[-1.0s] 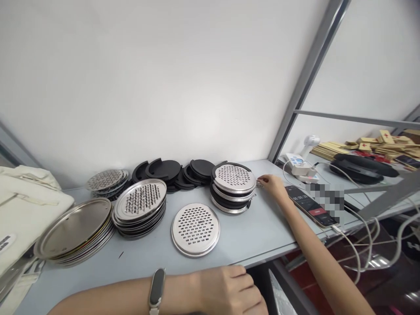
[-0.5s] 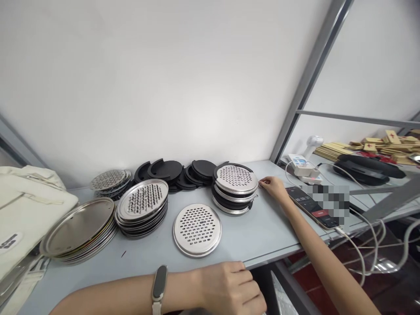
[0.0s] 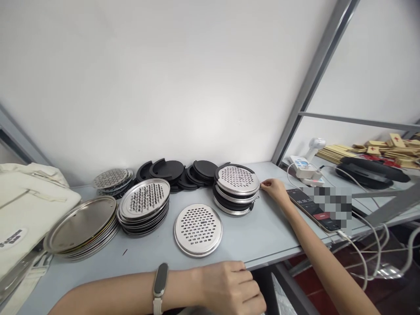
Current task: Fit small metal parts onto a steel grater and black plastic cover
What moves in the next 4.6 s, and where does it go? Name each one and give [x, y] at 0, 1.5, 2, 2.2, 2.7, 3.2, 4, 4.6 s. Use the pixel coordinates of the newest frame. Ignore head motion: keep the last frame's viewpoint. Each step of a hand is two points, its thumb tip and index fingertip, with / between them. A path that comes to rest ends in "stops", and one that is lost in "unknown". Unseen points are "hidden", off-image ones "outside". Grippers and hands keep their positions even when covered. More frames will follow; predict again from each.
small metal clip: [261, 185] [204, 201] [203, 199] [206, 201] [208, 207] [213, 209] [214, 213] [214, 214]
left hand: [260, 297]/[252, 297] [206, 196]/[206, 200] [205, 198]/[203, 200] [207, 201]/[203, 200] [210, 206]/[209, 204] [211, 209]/[214, 206] [211, 214]/[215, 214] [212, 215]/[215, 216]
right hand: [260, 184]/[261, 187] [217, 252]/[211, 258] unknown

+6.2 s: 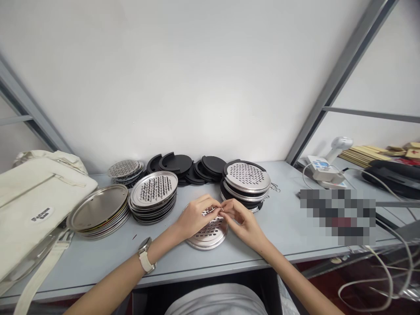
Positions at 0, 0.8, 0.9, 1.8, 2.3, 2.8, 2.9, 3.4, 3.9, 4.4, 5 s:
left hand: [219, 209]/[222, 211] [219, 207]/[222, 204] [219, 206]/[222, 204] [219, 210]/[221, 210] [221, 212]/[222, 214] [222, 209]/[222, 211] [221, 209]/[221, 209] [222, 212]/[222, 213] [221, 222]/[229, 220] [222, 223]/[232, 219] [218, 202]/[219, 203]

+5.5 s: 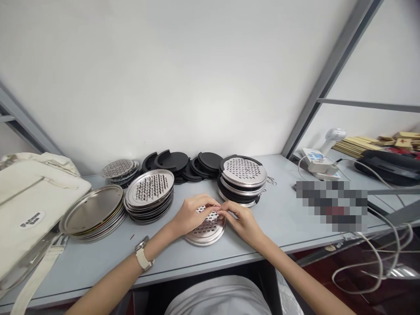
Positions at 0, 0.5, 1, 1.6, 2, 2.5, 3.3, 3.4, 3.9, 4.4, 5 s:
small metal clip: [220, 208] [217, 203] [219, 203] [219, 202] [218, 201] [218, 203] [217, 203] [217, 203] [218, 206] [217, 204] [215, 195]
left hand: [217, 206]/[220, 208] [214, 193]/[214, 196] [217, 200]/[218, 202] [216, 199]/[217, 201] [215, 196]/[216, 200] [216, 197]/[216, 201] [215, 197]/[216, 202] [215, 197]/[216, 202] [218, 203]/[217, 205] [217, 200]/[218, 204] [212, 192]/[215, 196]
right hand: [220, 211]/[220, 217] [224, 207]/[220, 207] [222, 207]/[220, 212] [223, 206]/[221, 210] [224, 206]/[222, 209] [222, 208]/[221, 210] [221, 210]/[219, 210] [222, 210]/[220, 210] [221, 208]/[219, 212] [220, 210]/[219, 212] [221, 211]/[222, 208]

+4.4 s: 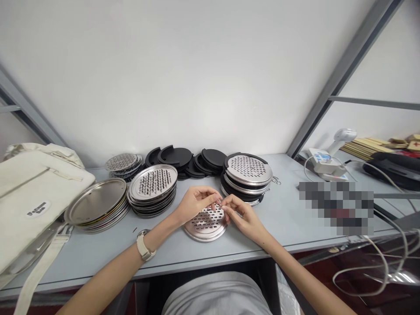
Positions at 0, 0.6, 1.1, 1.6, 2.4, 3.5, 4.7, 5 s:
round perforated steel grater: [205, 218] [205, 218] [205, 218] [205, 218] [205, 216] [199, 204] [212, 224] [206, 217]
small metal clip: [221, 201] [219, 192] [223, 195] [223, 202] [223, 202] [219, 204] [280, 177] [271, 192]
left hand: [221, 197]/[222, 201] [216, 188]/[219, 192] [221, 194]/[221, 196] [223, 200]/[223, 200] [203, 245]/[211, 214] [184, 195]/[183, 195] [204, 243]/[210, 232] [199, 237]/[207, 232]
right hand: [224, 207]/[222, 209] [225, 208]/[225, 206] [227, 206]/[229, 212] [224, 209]/[223, 213] [226, 205]/[223, 210] [225, 208]/[223, 212] [294, 176]/[285, 178] [280, 193]/[277, 195]

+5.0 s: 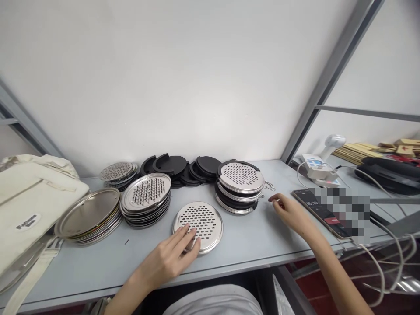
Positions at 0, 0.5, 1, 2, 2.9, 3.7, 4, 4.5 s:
round perforated steel grater: [198, 227] [196, 230] [196, 230] [196, 230] [196, 230] [201, 223] [203, 225] [216, 222]
round black plastic cover: [209, 164] [209, 164] [205, 178] [192, 220] [143, 267] [153, 261] [155, 262] [174, 258]
small metal clip: [264, 199] [257, 211] stops
left hand: [191, 248]/[199, 242] [195, 253]/[198, 242] [196, 254]/[198, 242] [179, 252]/[171, 213] [123, 246]/[123, 237] [134, 244]/[134, 242] [139, 245]/[138, 242] [155, 239]/[154, 230]
right hand: [274, 200]/[270, 203] [246, 171]/[245, 172] unknown

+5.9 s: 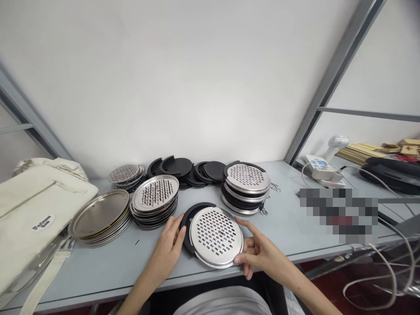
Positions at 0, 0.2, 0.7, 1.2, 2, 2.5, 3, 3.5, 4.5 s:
round perforated steel grater: [216, 236] [216, 236] [212, 236] [211, 234] [215, 232] [195, 216] hidden hidden hidden
round black plastic cover: [205, 232] [205, 231] [208, 234] [208, 233] [212, 233] [193, 226] [202, 230] [204, 232] [208, 236]
small metal clip: [264, 211] [264, 211] [264, 211] [264, 211] [264, 211] [264, 211] [264, 214] [270, 210] [218, 210]
left hand: [184, 227]/[187, 214] [184, 228]/[186, 214] [189, 231]/[191, 216] [190, 232]/[192, 217] [189, 238]/[193, 226] [174, 223]/[171, 217] [184, 224]/[184, 222] [186, 227]/[185, 218] [214, 213]/[217, 217]
right hand: [234, 256]/[234, 220] [234, 256]/[233, 218] [226, 256]/[229, 219] [224, 255]/[227, 219] [232, 262]/[231, 221] [277, 213]/[279, 218] [266, 214]/[265, 214] [274, 215]/[277, 220] [224, 213]/[223, 214]

